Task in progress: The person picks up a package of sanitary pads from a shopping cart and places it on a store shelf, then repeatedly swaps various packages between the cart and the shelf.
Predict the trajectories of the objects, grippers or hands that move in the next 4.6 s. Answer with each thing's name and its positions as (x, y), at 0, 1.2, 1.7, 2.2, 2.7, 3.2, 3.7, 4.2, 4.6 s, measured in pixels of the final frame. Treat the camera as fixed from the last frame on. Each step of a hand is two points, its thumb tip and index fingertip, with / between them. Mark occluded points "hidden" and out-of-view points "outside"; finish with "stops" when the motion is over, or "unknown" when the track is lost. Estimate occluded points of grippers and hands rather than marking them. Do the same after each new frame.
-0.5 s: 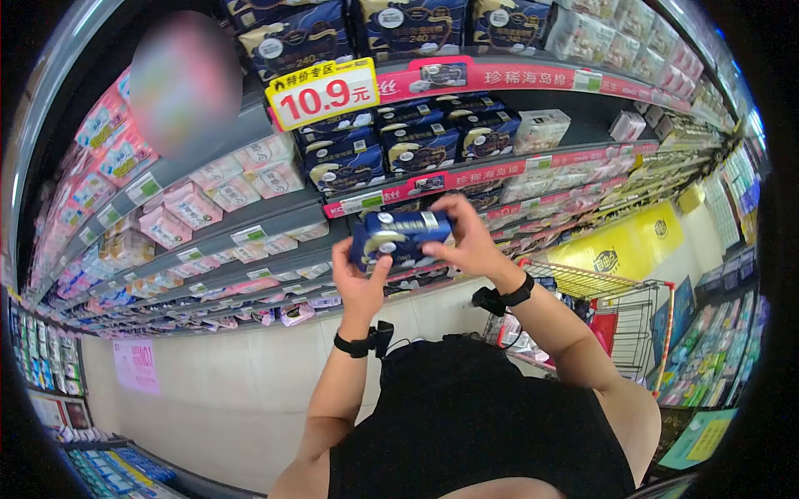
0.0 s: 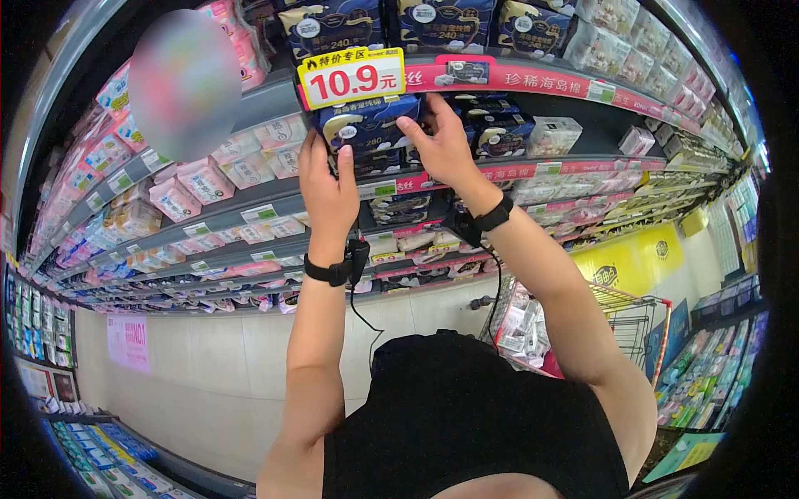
navy sanitary pad package: (370, 127) (351, 120) (353, 122) (354, 122) (357, 121) stops
left hand: (348, 147)/(325, 126) (328, 122)/(317, 115) (333, 127)/(317, 111) (335, 127)/(307, 108) (340, 131)/(309, 111) (388, 233)/(371, 214) (488, 341)/(489, 324) (567, 352)/(572, 339) (565, 363)/(565, 351)
right hand: (399, 121)/(408, 94) (381, 112)/(384, 90) (378, 107)/(385, 80) (373, 107)/(382, 91) (379, 116)/(385, 80) (483, 205)/(496, 204) (535, 315)/(538, 320) (555, 350)/(555, 347) (566, 342)/(565, 339)

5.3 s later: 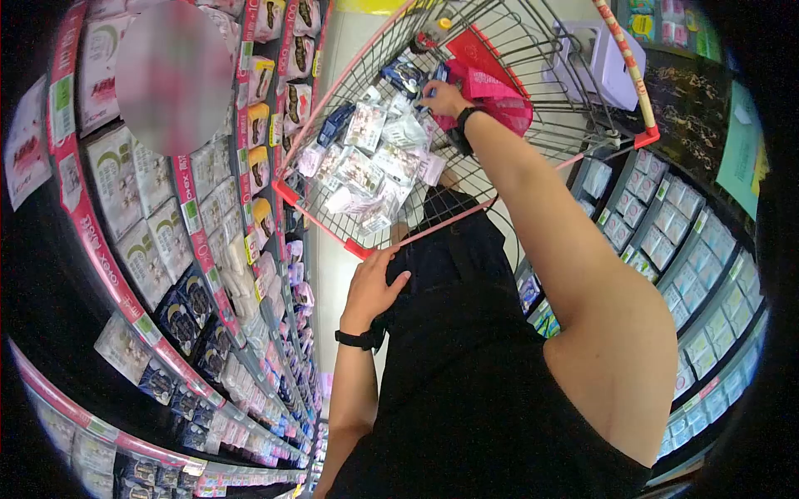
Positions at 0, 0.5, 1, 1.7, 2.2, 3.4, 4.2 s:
navy sanitary pad package: (431, 90) (320, 222) (260, 340) (254, 378) (162, 408) (146, 385) (154, 400)
left hand: (407, 273)/(397, 249) (329, 270)/(312, 241) (253, 359)/(247, 341) (248, 405)/(232, 399) (265, 400)/(251, 402) (290, 394)/(283, 394) (289, 389)/(284, 388)
right hand: (418, 102)/(425, 96) (342, 248)/(344, 242) (257, 363)/(244, 348) (259, 391)/(234, 376) (177, 431)/(158, 426) (144, 407)/(130, 396) (157, 422)/(138, 408)

